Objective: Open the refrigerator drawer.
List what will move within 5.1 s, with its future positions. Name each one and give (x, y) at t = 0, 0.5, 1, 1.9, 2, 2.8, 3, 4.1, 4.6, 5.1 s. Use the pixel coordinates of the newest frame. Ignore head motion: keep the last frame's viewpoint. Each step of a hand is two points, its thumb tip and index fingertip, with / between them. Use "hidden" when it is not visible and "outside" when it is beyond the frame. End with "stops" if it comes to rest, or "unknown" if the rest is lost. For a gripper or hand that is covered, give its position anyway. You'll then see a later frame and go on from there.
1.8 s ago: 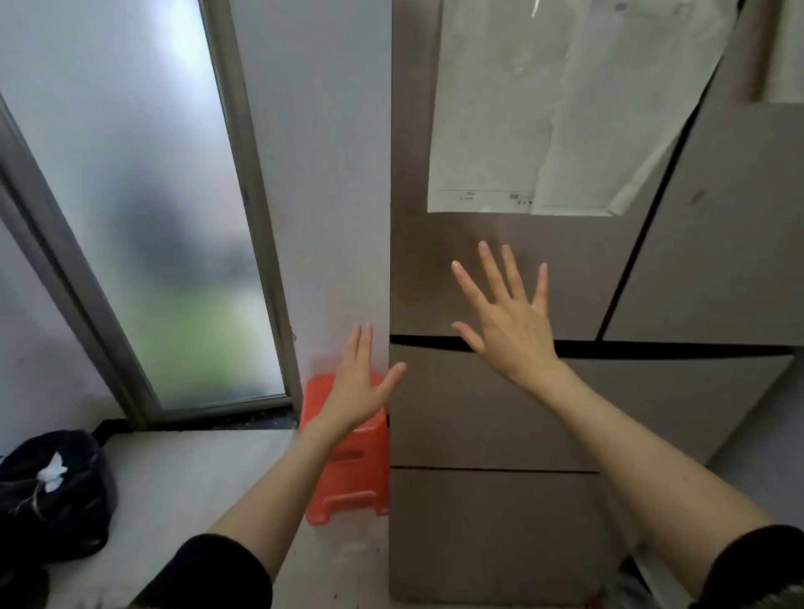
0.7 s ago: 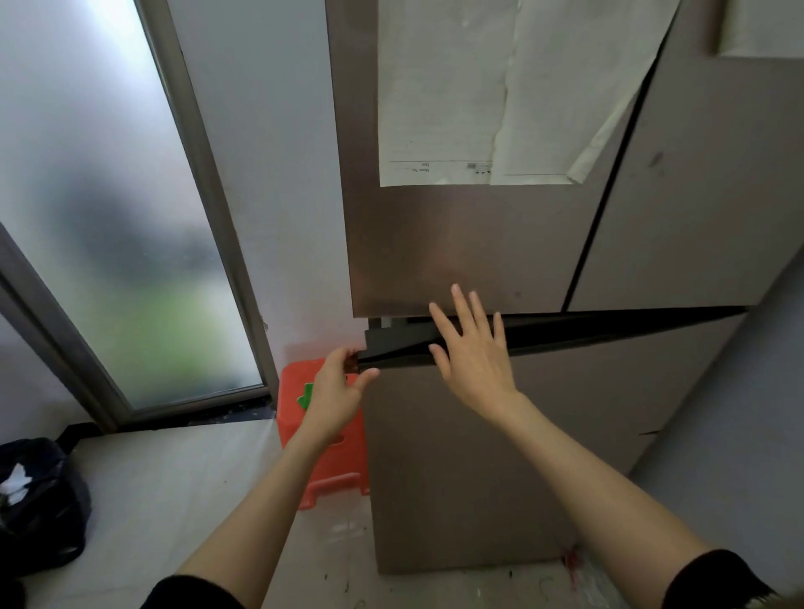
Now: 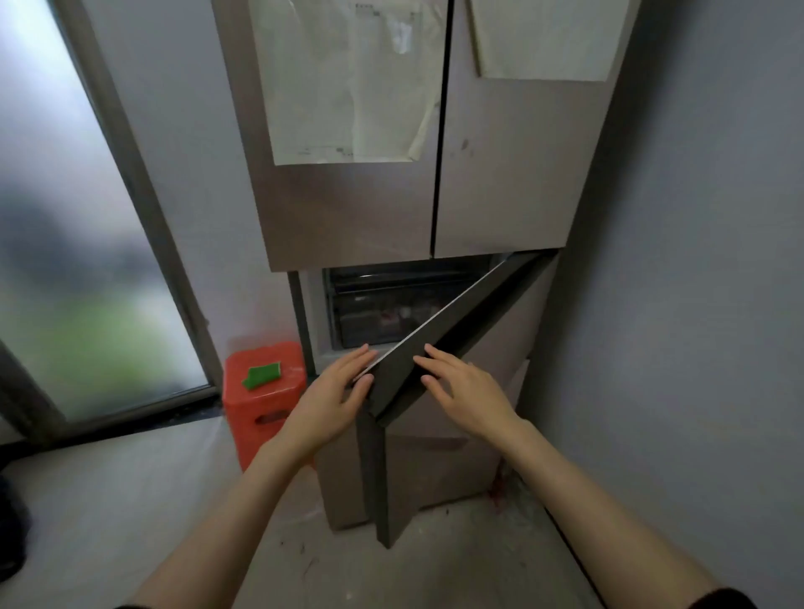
brown refrigerator compartment door with white lining: (459, 377) (537, 426) (592, 408) (637, 394) (641, 397) (607, 360) stops
clear plastic refrigerator drawer: (389, 314) (389, 314) (389, 314) (389, 314) (389, 314) (389, 314) (389, 314) (430, 264) (431, 276) (436, 298)
left hand: (372, 373)/(376, 347) (528, 423)/(548, 392) (668, 406)/(716, 377) (727, 409)/(737, 369) (696, 403)/(708, 364) (397, 337)/(387, 306) (386, 330)/(369, 312) (356, 307)/(370, 300) (357, 306)/(373, 300) (360, 315)/(374, 319)
right hand: (423, 374)/(413, 353) (585, 419)/(576, 405) (778, 432)/(777, 423) outside (778, 424)/outside (435, 339)/(441, 306) (428, 333)/(436, 308) (471, 291)/(450, 291) (473, 288)/(453, 293) (479, 302)/(462, 309)

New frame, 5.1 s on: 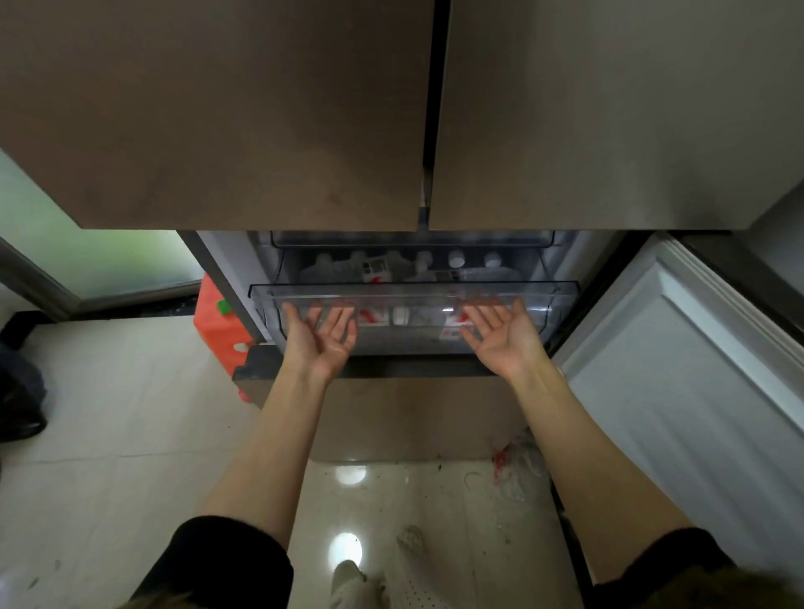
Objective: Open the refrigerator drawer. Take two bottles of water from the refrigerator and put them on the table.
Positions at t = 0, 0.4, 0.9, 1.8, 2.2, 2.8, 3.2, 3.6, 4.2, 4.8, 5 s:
clear plastic refrigerator drawer: (415, 311) (416, 356) (417, 383) stops
water bottle with red and white label: (358, 270) (358, 270) (358, 270) (358, 270) (365, 319) (371, 316) (358, 311) (313, 329) outside hidden hidden
water bottle with red and white label: (475, 276) (475, 276) (475, 276) (475, 276) (461, 345) (460, 343) (460, 337) (448, 317) (149, 442) hidden hidden
left hand: (293, 299)/(327, 298) (280, 348)/(323, 347) (273, 386)/(317, 388) (366, 330)/(370, 314) (382, 337)/(381, 308) (383, 344)/(380, 307) (376, 334)/(364, 291) (349, 339)/(329, 279) outside unknown
right hand: (514, 298)/(484, 296) (525, 348)/(487, 345) (533, 382)/(493, 376) (447, 327)/(446, 310) (453, 352)/(440, 324) (452, 363)/(447, 338) (452, 355)/(449, 320) (437, 344)/(441, 290) (169, 409)/(184, 326) unknown

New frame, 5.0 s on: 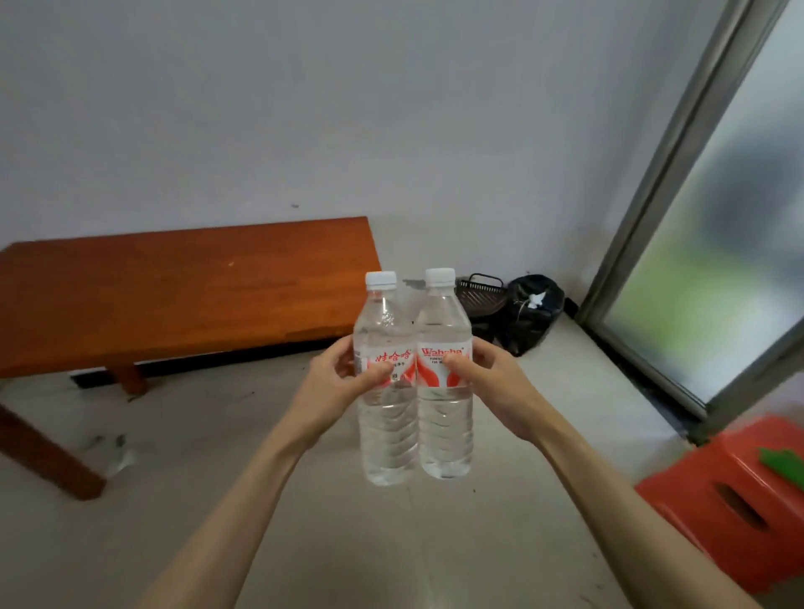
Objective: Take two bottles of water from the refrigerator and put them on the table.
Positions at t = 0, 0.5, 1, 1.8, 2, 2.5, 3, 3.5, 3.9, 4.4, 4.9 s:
water bottle with red and white label: (386, 380) (285, 277) (281, 211) (273, 187) (274, 185) (271, 181) (268, 173) hidden hidden hidden hidden
water bottle with red and white label: (443, 374) (324, 275) (310, 212) (292, 186) (291, 185) (290, 185) (284, 173) hidden hidden hidden hidden
left hand: (398, 367)/(389, 338) (297, 276)/(286, 263) (293, 221)/(280, 209) (281, 205)/(276, 192) (281, 206)/(277, 192) (282, 203)/(277, 198) (332, 197)/(333, 176) (449, 245)/(478, 214) (643, 385)/(717, 341) outside outside
right hand: (442, 358)/(434, 346) (326, 274)/(335, 263) (309, 220)/(316, 212) (300, 204)/(302, 195) (301, 206)/(302, 197) (296, 206)/(307, 199) (341, 204)/(363, 181) (450, 252)/(518, 224) (659, 415)/outside outside outside

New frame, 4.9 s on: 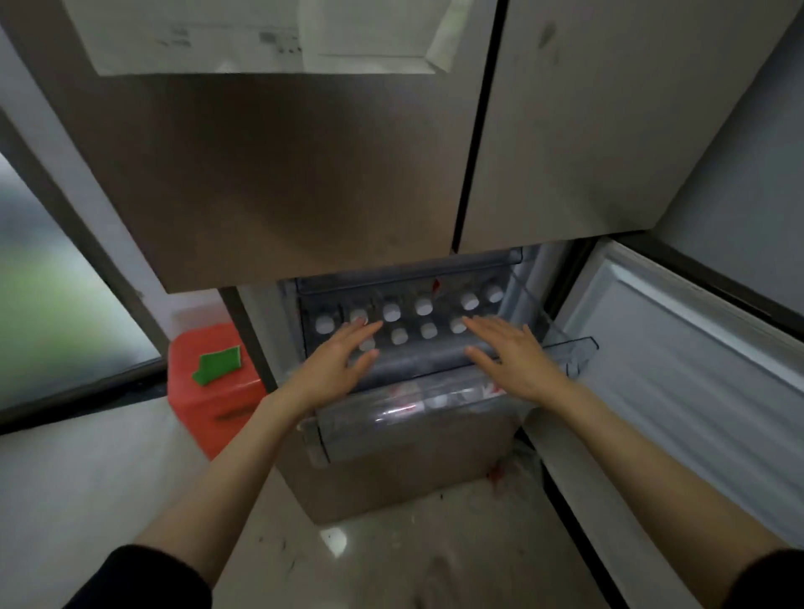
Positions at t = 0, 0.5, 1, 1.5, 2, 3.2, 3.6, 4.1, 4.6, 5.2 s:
water bottle with red and white label: (389, 408) (389, 408) (393, 399) (389, 385) (382, 380) (413, 305) (352, 476) hidden hidden hidden
water bottle with red and white label: (484, 390) (484, 390) (488, 380) (480, 378) (471, 368) (486, 291) (451, 361) hidden hidden hidden
left hand: (379, 352)/(384, 319) (415, 372)/(414, 360) (423, 394)/(419, 384) (411, 364)/(408, 358) (414, 366)/(392, 356) (437, 321)/(401, 258) (395, 456)/(305, 401) unknown
right hand: (465, 347)/(462, 313) (475, 352)/(466, 354) (470, 374)/(473, 382) (471, 368)/(464, 367) (456, 368)/(460, 360) (486, 315)/(488, 263) (449, 381)/(443, 310) unknown

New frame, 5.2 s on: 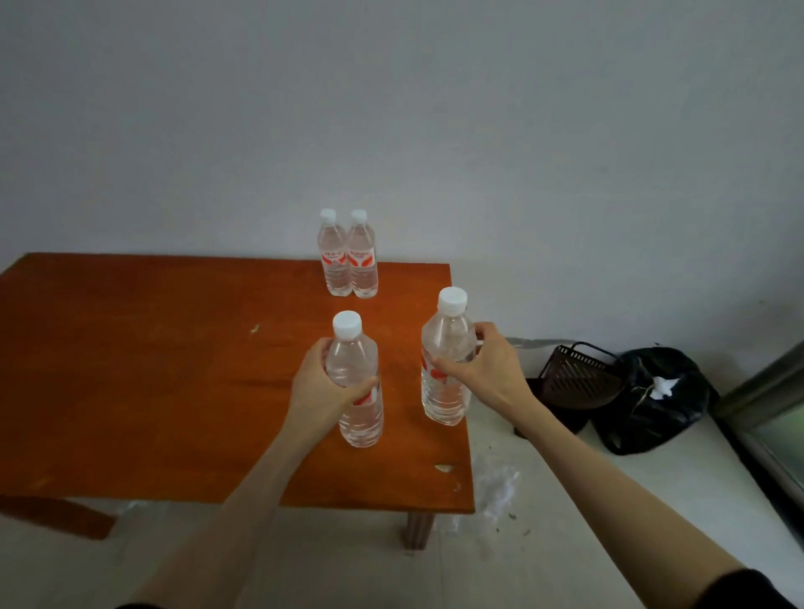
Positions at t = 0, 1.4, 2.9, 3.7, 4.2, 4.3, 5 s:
water bottle with red and white label: (354, 382) (324, 268) hidden hidden hidden hidden hidden
water bottle with red and white label: (448, 359) (358, 273) hidden hidden hidden hidden hidden
left hand: (379, 375)/(339, 332) (332, 273)/(315, 243) unknown
right hand: (427, 357)/(461, 323) (350, 281)/(373, 260) unknown

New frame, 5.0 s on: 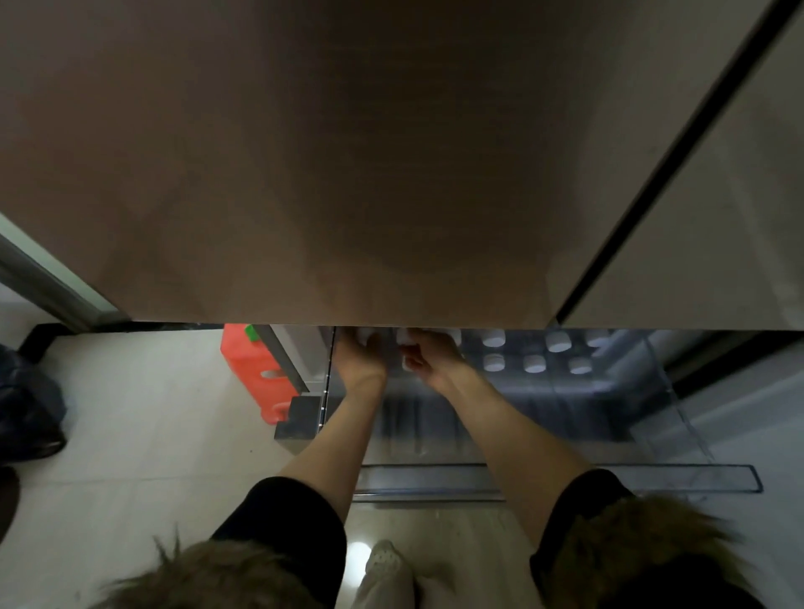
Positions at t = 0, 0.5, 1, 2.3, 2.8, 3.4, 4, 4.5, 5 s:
water bottle with red and white label: (367, 334) (376, 340) (360, 356) (368, 398) (366, 395) (317, 457) hidden hidden hidden
water bottle with red and white label: (408, 335) (423, 344) (445, 350) (453, 404) (444, 399) (469, 437) hidden hidden hidden
left hand: (372, 336)/(361, 325) (394, 356)/(380, 368) (361, 368)/(332, 373) (382, 401)/(347, 349) (383, 398)/(340, 355) (360, 482)/(253, 386) unknown
right hand: (406, 332)/(407, 336) (418, 344)/(416, 356) (446, 368)/(463, 363) (442, 421)/(449, 364) (430, 418)/(455, 363) (443, 480)/(479, 366) unknown

